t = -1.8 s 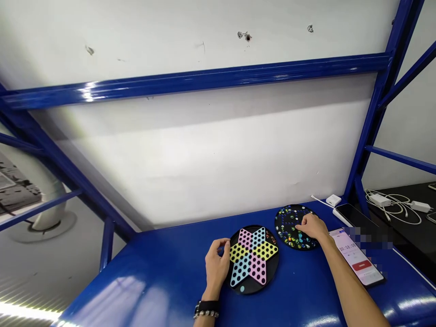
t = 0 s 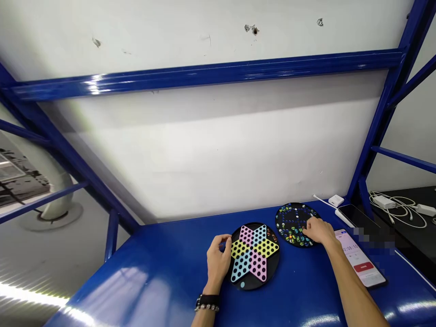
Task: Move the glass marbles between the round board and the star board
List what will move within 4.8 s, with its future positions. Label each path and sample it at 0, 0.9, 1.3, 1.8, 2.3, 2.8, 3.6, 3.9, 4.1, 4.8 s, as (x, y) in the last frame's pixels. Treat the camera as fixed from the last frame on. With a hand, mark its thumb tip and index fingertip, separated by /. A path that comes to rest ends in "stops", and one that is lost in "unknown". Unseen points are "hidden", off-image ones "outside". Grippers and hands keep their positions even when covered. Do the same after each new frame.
red glass marbles: (305, 231) (296, 221) (300, 215) (300, 214) (272, 233) stops
light blue glass marbles: hidden hidden hidden hidden hidden hidden (303, 232) (303, 232) (301, 226) (300, 220)
right hand: (305, 231)/(310, 234) (295, 219)/(296, 218) (299, 215)/(301, 210) (299, 214)/(297, 213) (272, 234)/(269, 234) (271, 234)/(266, 236) (301, 238)/(304, 234) (302, 238)/(301, 235) (297, 230)/(299, 227) (298, 221)/(299, 221)

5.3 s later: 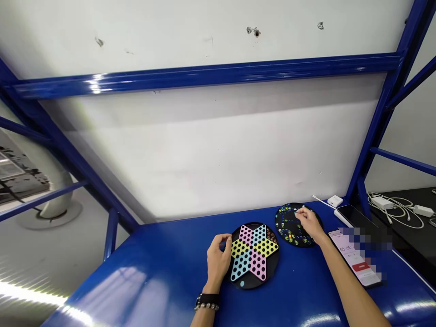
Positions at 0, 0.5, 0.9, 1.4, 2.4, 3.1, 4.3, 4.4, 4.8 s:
light blue glass marbles: (298, 213) (303, 212) (297, 213) hidden hidden hidden (272, 261) stops

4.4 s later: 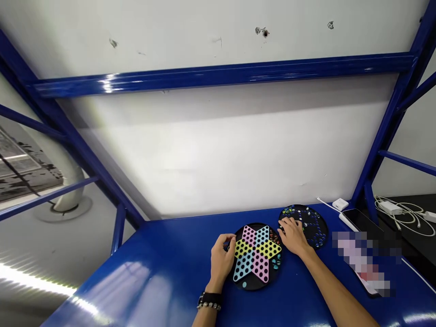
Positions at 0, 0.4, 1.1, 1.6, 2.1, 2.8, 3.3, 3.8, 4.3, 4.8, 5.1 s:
right hand: (280, 227)/(276, 223) (286, 228)/(281, 229) (283, 227)/(280, 231) (273, 239)/(273, 246) (281, 224)/(284, 213) (280, 220)/(281, 214) (284, 216)/(282, 212) (272, 245)/(272, 253) (291, 228)/(286, 239) (293, 239)/(295, 237) (296, 240)/(295, 242)

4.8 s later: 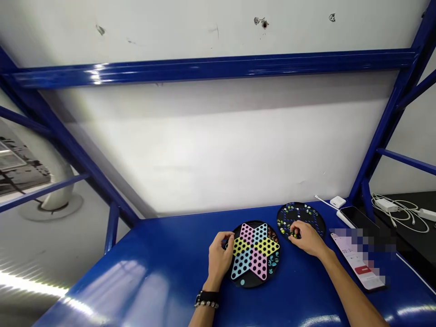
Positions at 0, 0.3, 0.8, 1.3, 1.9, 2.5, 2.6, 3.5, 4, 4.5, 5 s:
green glass marbles: (293, 234) (294, 235) (299, 237) (308, 237) (299, 237) (302, 220) (298, 223) (291, 228) (254, 276) (253, 279) (253, 283)
right hand: (291, 236)/(292, 234) (294, 237)/(293, 239) (301, 243)/(297, 241) (308, 238)/(304, 240) (299, 241)/(295, 239) (301, 215)/(300, 220) (294, 221)/(295, 226) (287, 226)/(287, 228) (252, 278)/(251, 274) (238, 288)/(237, 283) (272, 231)/(270, 230)

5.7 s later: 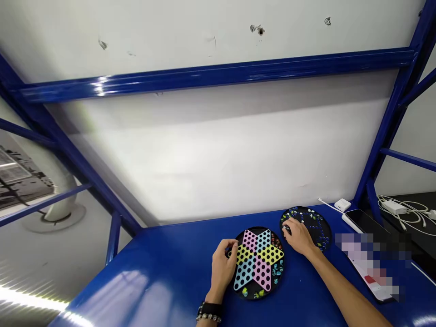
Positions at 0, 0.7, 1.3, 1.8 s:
right hand: (285, 226)/(283, 227) (314, 214)/(311, 210) (312, 231)/(317, 232) (287, 236)/(290, 239)

